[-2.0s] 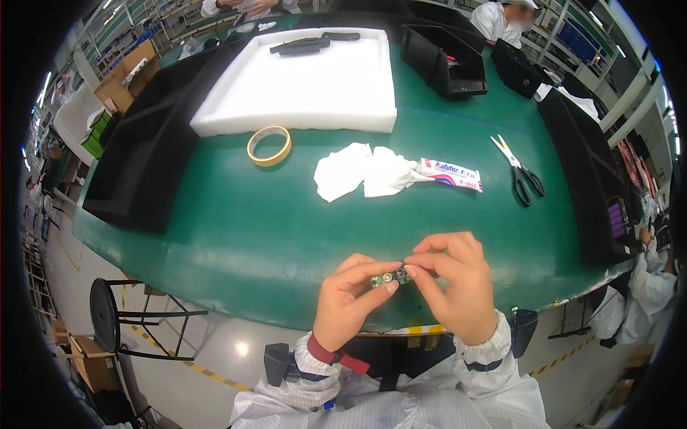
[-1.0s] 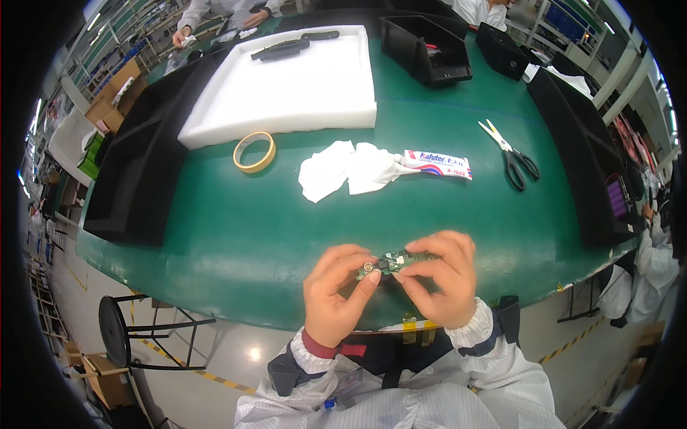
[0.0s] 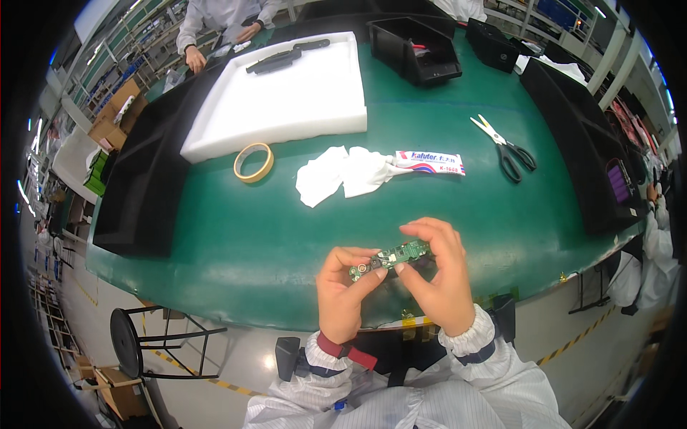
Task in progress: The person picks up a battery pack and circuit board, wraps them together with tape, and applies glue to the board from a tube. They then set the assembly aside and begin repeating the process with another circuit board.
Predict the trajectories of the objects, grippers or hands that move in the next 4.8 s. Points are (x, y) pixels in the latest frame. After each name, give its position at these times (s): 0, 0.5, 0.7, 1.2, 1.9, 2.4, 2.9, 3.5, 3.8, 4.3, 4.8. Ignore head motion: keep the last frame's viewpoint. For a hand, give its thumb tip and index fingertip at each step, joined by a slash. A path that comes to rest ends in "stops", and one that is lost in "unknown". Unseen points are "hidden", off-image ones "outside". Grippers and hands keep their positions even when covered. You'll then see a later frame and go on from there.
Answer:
purple battery pack with green circuit board: (393, 261) (392, 263) (397, 264) (396, 266) (364, 262) (357, 262) (348, 266) (354, 268) (356, 271) (353, 276) (390, 268)
left hand: (382, 274)/(365, 265) (384, 276)/(368, 258) (388, 280)/(366, 251) (384, 275)/(367, 252) (361, 270)/(347, 249) (361, 266)/(350, 246) (367, 270)/(357, 250) (371, 275)/(363, 256) (371, 276)/(367, 260) (368, 280)/(363, 263) (367, 289)/(357, 246)
right hand: (403, 267)/(404, 237) (403, 271)/(413, 245) (410, 276)/(422, 241) (418, 285)/(424, 244) (389, 274)/(394, 248) (384, 274)/(385, 255) (382, 272)/(390, 267) (382, 271)/(389, 261) (386, 276)/(400, 268) (388, 287)/(395, 275) (473, 276)/(476, 251)

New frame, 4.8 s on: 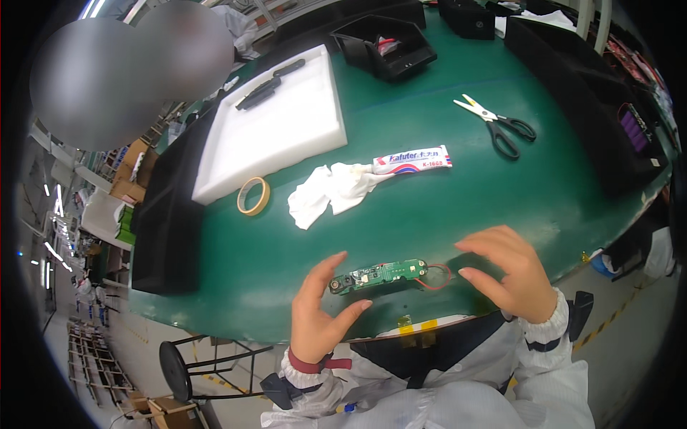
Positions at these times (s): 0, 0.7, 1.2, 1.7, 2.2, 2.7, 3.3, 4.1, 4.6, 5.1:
purple battery pack with green circuit board: (379, 278) (407, 273) (404, 274) (396, 298) (397, 293) (386, 290) (366, 274) (368, 263) (370, 265) (377, 264)
left hand: (360, 300)/(342, 261) (409, 288)/(406, 257) (414, 284)/(406, 259) (410, 317)/(384, 276) (411, 312)/(371, 296) (402, 308)/(362, 289) (368, 278)/(353, 261) (347, 269)/(351, 243) (367, 268)/(358, 250) (374, 267)/(358, 251)
right hand: (463, 277)/(461, 251) (436, 281)/(441, 280) (424, 281)/(428, 279) (427, 309)/(429, 304) (429, 307)/(429, 303) (414, 302)/(417, 296) (381, 277)/(386, 271) (379, 254)/(384, 248) (382, 271)/(385, 264) (405, 279)/(400, 270)

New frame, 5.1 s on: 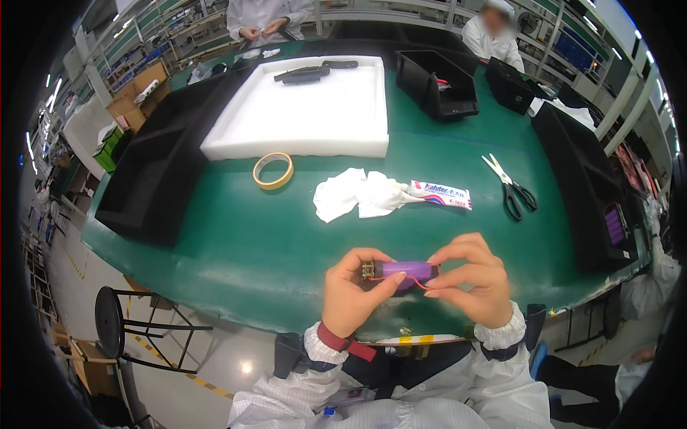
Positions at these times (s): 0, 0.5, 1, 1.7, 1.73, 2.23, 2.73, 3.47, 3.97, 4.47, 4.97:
left hand: (399, 276)/(387, 257) (400, 279)/(390, 261) (397, 283)/(390, 264) (391, 283)/(389, 263) (391, 283)/(389, 263) (394, 282)/(389, 264) (392, 281)/(390, 265) (396, 282)/(392, 263) (397, 280)/(394, 261) (391, 277)/(389, 263) (373, 266)/(370, 250)
right hand: (429, 291)/(433, 282) (408, 292)/(403, 281) (405, 282)/(410, 273) (402, 285)/(405, 272) (402, 285)/(405, 272) (412, 286)/(416, 273) (411, 285)/(412, 274) (405, 286)/(405, 270) (411, 279)/(411, 268) (409, 280)/(410, 268) (512, 300)/(520, 286)

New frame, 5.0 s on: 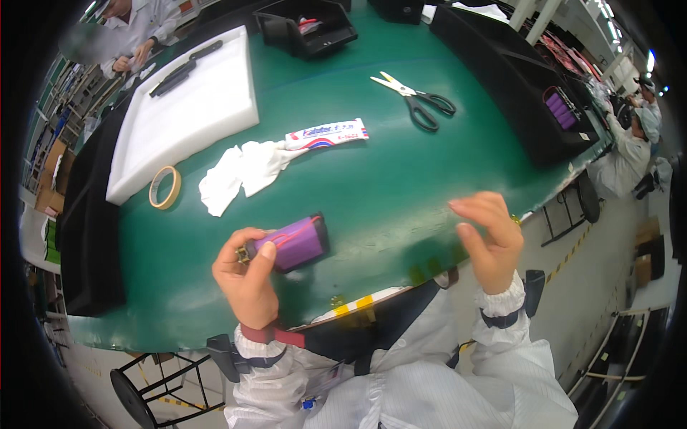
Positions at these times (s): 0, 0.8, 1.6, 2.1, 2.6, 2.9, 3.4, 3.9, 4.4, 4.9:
purple battery pack with green circuit board: (288, 243) (287, 241) (267, 243) (273, 244) (295, 248) (297, 249) (315, 253) (314, 253) (311, 253) (309, 255)
strip of amber tape: hidden hidden (415, 270) (412, 270) (456, 224) (434, 205) (327, 227) (321, 228) (315, 236) (309, 234)
left hand: (268, 247)/(261, 230) (256, 243)/(250, 226) (235, 242)/(232, 230) (246, 242)/(241, 230) (275, 253)/(270, 241) (289, 258)/(278, 241) (315, 267)/(299, 248) (318, 271)/(301, 248) (317, 270)/(300, 247) (319, 270)/(298, 243)
right hand: (453, 230)/(454, 212) (432, 277)/(427, 275) (434, 275)/(433, 268) (427, 276)/(425, 270) (458, 222)/(451, 222) (439, 208)/(428, 211) (334, 231)/(334, 194) (328, 233)/(322, 217) (325, 231)/(316, 223) (326, 230)/(312, 222)

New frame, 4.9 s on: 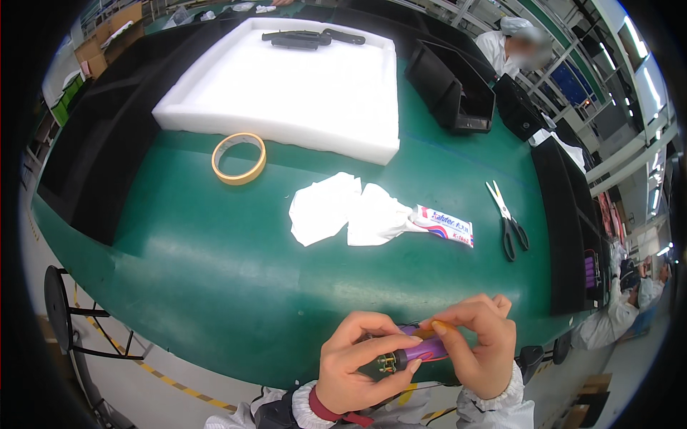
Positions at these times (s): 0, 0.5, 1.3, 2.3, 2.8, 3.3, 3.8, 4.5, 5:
purple battery pack with green circuit board: (416, 349) (415, 349) (411, 345) (417, 342) (415, 337) (414, 337) (415, 337) (414, 332) (410, 327)
strip of amber tape: (426, 330) (424, 334) (430, 344) (435, 325) (430, 325) (425, 317) (422, 316) (419, 328) (414, 324)
left hand: (415, 362)/(416, 337) (413, 363)/(413, 335) (413, 356)/(406, 333) (413, 351)/(406, 332) (413, 344)/(403, 326) (412, 344)/(402, 326) (412, 346)/(402, 328) (410, 340)/(402, 321) (415, 348)/(402, 319)
right hand: (439, 331)/(436, 322) (437, 334)/(438, 329) (433, 350)/(436, 344) (433, 327)/(434, 320) (435, 330)/(435, 323) (431, 307)/(427, 304) (429, 305)/(425, 301) (419, 348)/(418, 346) (415, 337)/(411, 336)

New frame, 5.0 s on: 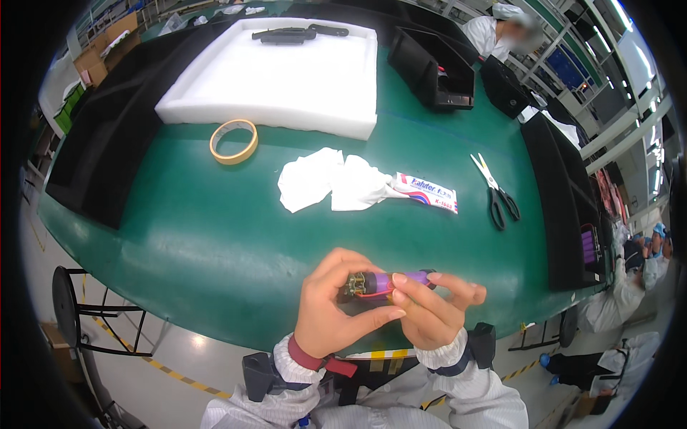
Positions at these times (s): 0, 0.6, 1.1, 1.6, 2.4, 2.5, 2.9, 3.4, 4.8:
purple battery pack with green circuit board: (391, 284) (387, 284) (372, 288) (418, 298) (433, 294) (432, 290) (429, 283) (428, 281) (409, 293)
strip of amber tape: (396, 283) (399, 283) hidden hidden hidden hidden hidden hidden (432, 272)
left hand: (396, 305)/(380, 274) (383, 298)/(381, 275) (376, 298)/(372, 263) (393, 311)/(390, 275) (422, 307)/(435, 277) (420, 303)/(433, 275) (416, 294)/(425, 269) (415, 293)/(425, 268) (400, 274)/(402, 265)
right hand: (398, 297)/(394, 295) (416, 304)/(413, 283) (402, 297)/(396, 279) (433, 309)/(440, 287) (442, 316)/(440, 308) (441, 312)/(438, 306) (430, 304)/(428, 301) (432, 301)/(432, 303) (414, 289)/(434, 259)

